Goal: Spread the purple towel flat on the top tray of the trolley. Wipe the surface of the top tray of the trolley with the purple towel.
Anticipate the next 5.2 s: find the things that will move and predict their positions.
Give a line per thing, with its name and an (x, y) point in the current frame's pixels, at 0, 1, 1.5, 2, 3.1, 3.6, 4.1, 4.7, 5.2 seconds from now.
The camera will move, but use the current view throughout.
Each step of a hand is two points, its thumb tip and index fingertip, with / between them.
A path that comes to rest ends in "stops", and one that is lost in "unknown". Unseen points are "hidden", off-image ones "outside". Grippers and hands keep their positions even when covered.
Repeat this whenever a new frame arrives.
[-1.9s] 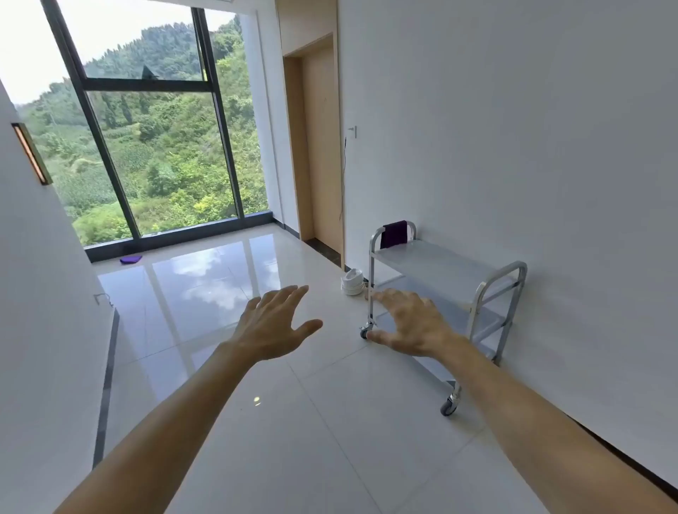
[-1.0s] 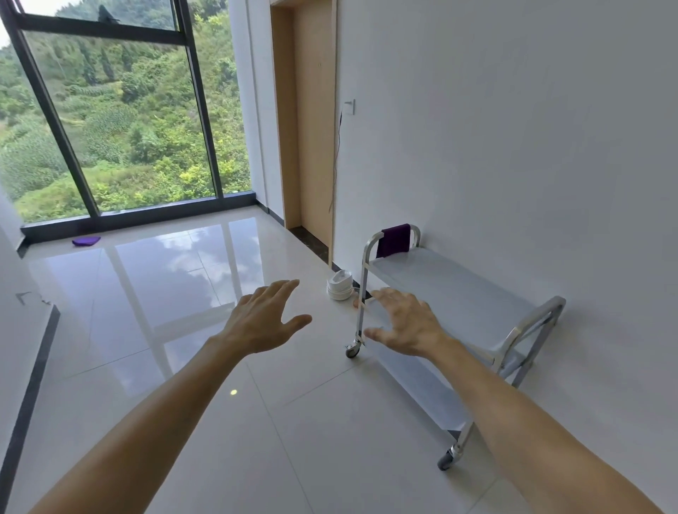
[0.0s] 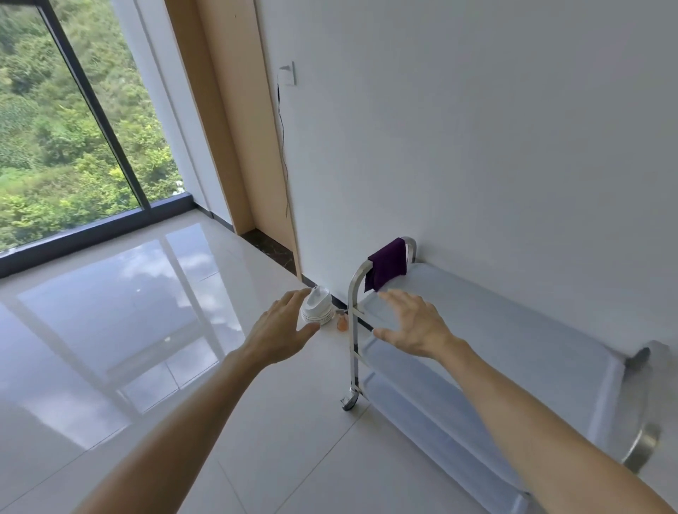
purple towel: (387, 264) (387, 264) (388, 260) (389, 263) (404, 299) (407, 308) (407, 308) (406, 315) (391, 302)
left hand: (320, 323)/(310, 286) (359, 248)/(359, 245) (373, 251)/(372, 253) (371, 252)/(374, 254) (394, 262)/(399, 262) (401, 278)/(406, 279) (415, 301)/(423, 296) (423, 319)/(426, 306) (409, 304)/(409, 293)
right hand: (373, 328)/(381, 291) (394, 244)/(400, 240) (399, 231)/(402, 236) (404, 237)/(403, 238) (442, 283)/(441, 285) (446, 306)/(448, 308) (441, 312)/(450, 321) (438, 332)/(452, 326) (439, 331)/(452, 325)

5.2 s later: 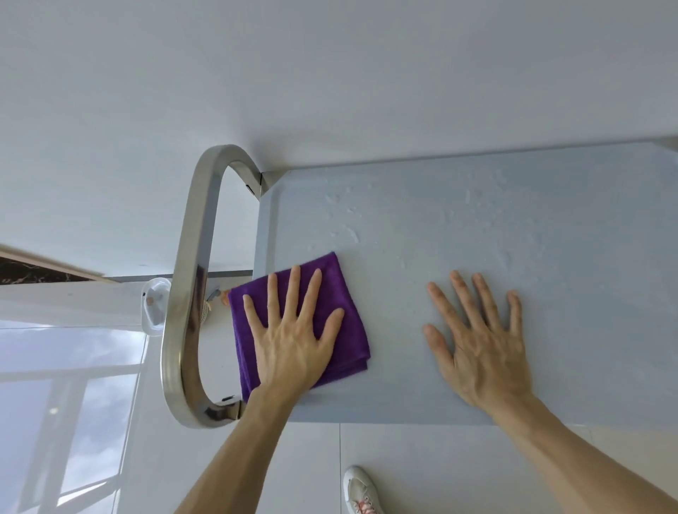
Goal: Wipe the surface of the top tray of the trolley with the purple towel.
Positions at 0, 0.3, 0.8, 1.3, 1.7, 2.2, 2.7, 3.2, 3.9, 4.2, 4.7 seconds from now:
purple towel: (298, 325) (348, 327) (330, 263) (305, 251) (364, 241) (360, 209) (368, 211) (366, 282) (385, 300) (405, 381) (454, 386)
left hand: (338, 311)/(315, 275) (390, 324)/(372, 279) (371, 253)/(348, 219) (342, 242)/(322, 210) (402, 238)/(388, 202) (398, 204)/(382, 171) (398, 211)/(387, 175) (403, 281)/(386, 241) (425, 302)/(404, 258) (444, 409)/(434, 349) (506, 427)/(487, 359)
right hand: (433, 327)/(439, 287) (431, 328)/(438, 286) (434, 326)/(440, 284) (433, 326)/(440, 285) (434, 325)/(439, 284) (435, 324)/(441, 284) (435, 324)/(440, 283) (435, 324)/(441, 283) (529, 318)/(532, 276) stops

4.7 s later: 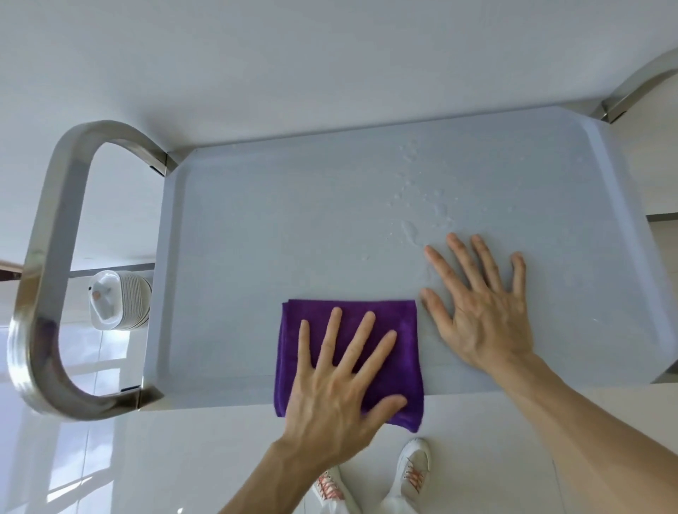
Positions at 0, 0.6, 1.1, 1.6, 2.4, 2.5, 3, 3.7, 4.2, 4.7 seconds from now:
purple towel: (350, 361) (344, 295) (354, 176) (412, 172) (407, 171) (407, 171) (428, 191) (451, 237) (445, 231) (445, 222)
left hand: (399, 398)/(386, 333) (387, 311)/(377, 261) (398, 178)/(379, 141) (421, 189)/(411, 149) (351, 269)/(324, 236) (351, 269)/(323, 236) (351, 269)/(324, 235) (352, 268)/(325, 233) stops
right hand: (429, 291)/(435, 248) (429, 289)/(435, 249) (429, 289)/(436, 247) (429, 289)/(437, 247) (406, 213)/(418, 190) (390, 168)/(400, 143) (383, 183)/(387, 151) (401, 242)/(395, 203) (388, 228)/(398, 191) (387, 222)/(398, 188)

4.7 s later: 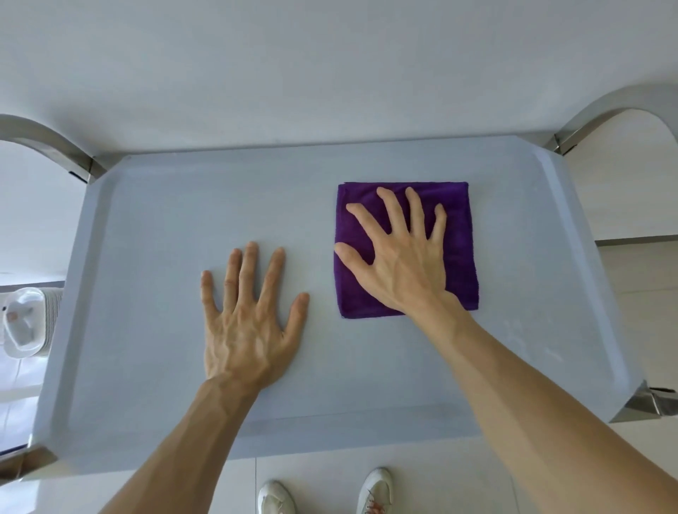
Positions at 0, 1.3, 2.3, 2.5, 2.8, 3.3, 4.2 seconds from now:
purple towel: (406, 249) (535, 375) (571, 365) (568, 330) (514, 222) (535, 200) (569, 349)
left hand: (299, 295)/(275, 252) (299, 295)/(274, 253) (426, 281)/(418, 238) (430, 280)/(418, 238) stops
right hand: (344, 247)/(358, 210) (470, 374)/(475, 324) (504, 355)/(512, 304) (500, 321)/(507, 273) (454, 209)/(473, 171) (478, 190)/(489, 155) (495, 343)/(506, 289)

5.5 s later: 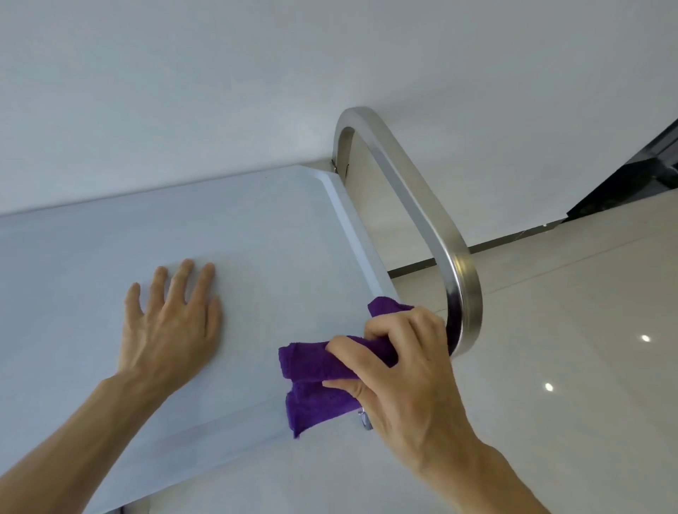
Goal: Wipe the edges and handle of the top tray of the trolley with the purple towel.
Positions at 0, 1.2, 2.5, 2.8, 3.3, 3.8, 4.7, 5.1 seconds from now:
purple towel: (347, 369) (400, 213) (351, 146) (372, 164) (420, 261) (436, 303) (436, 344) (431, 360)
left hand: (211, 302)/(202, 275) (303, 308)/(306, 284) (302, 305)/(302, 274) (303, 303)/(304, 269) (305, 304)/(304, 266) (303, 304)/(304, 267) (327, 356)/(322, 347) (319, 448)/(326, 403)
right hand: (330, 350)/(339, 339) (381, 182)/(396, 121) (348, 126)/(333, 118) (365, 160)/(353, 105) (415, 247)/(422, 182) (440, 299)/(482, 258) (445, 351)/(475, 320) (447, 372)/(451, 329)

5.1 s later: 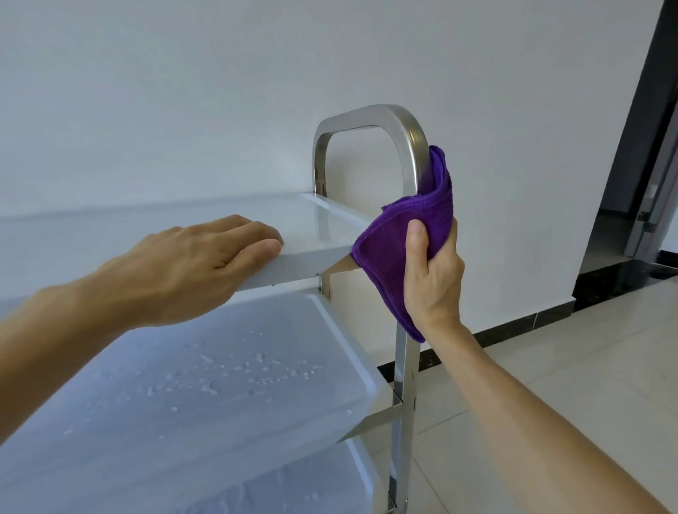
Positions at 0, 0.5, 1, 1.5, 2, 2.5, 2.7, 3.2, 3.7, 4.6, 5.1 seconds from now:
purple towel: (410, 242) (394, 358) (399, 354) (392, 245) (379, 246) (254, 270) (318, 257) (226, 275) (192, 293) (30, 334) (45, 327)
left hand: (270, 236)/(288, 243) (273, 236)/(287, 237) (272, 234)/(285, 235) (263, 225)/(279, 238) (41, 268)/(82, 288) (23, 269)/(73, 281) (18, 270)/(70, 286) (93, 307)/(105, 270) (99, 303)/(101, 276) outside/(45, 246) (107, 330)/(84, 246)
right hand: (420, 220)/(420, 208) (379, 337)/(403, 319) (377, 339)/(412, 309) (352, 268)/(371, 201) (355, 262)/(368, 225) (255, 256)/(227, 239) (293, 264)/(294, 231) (180, 293)/(181, 253) (218, 331)/(215, 231) (250, 314)/(269, 247) (207, 299)/(192, 271)

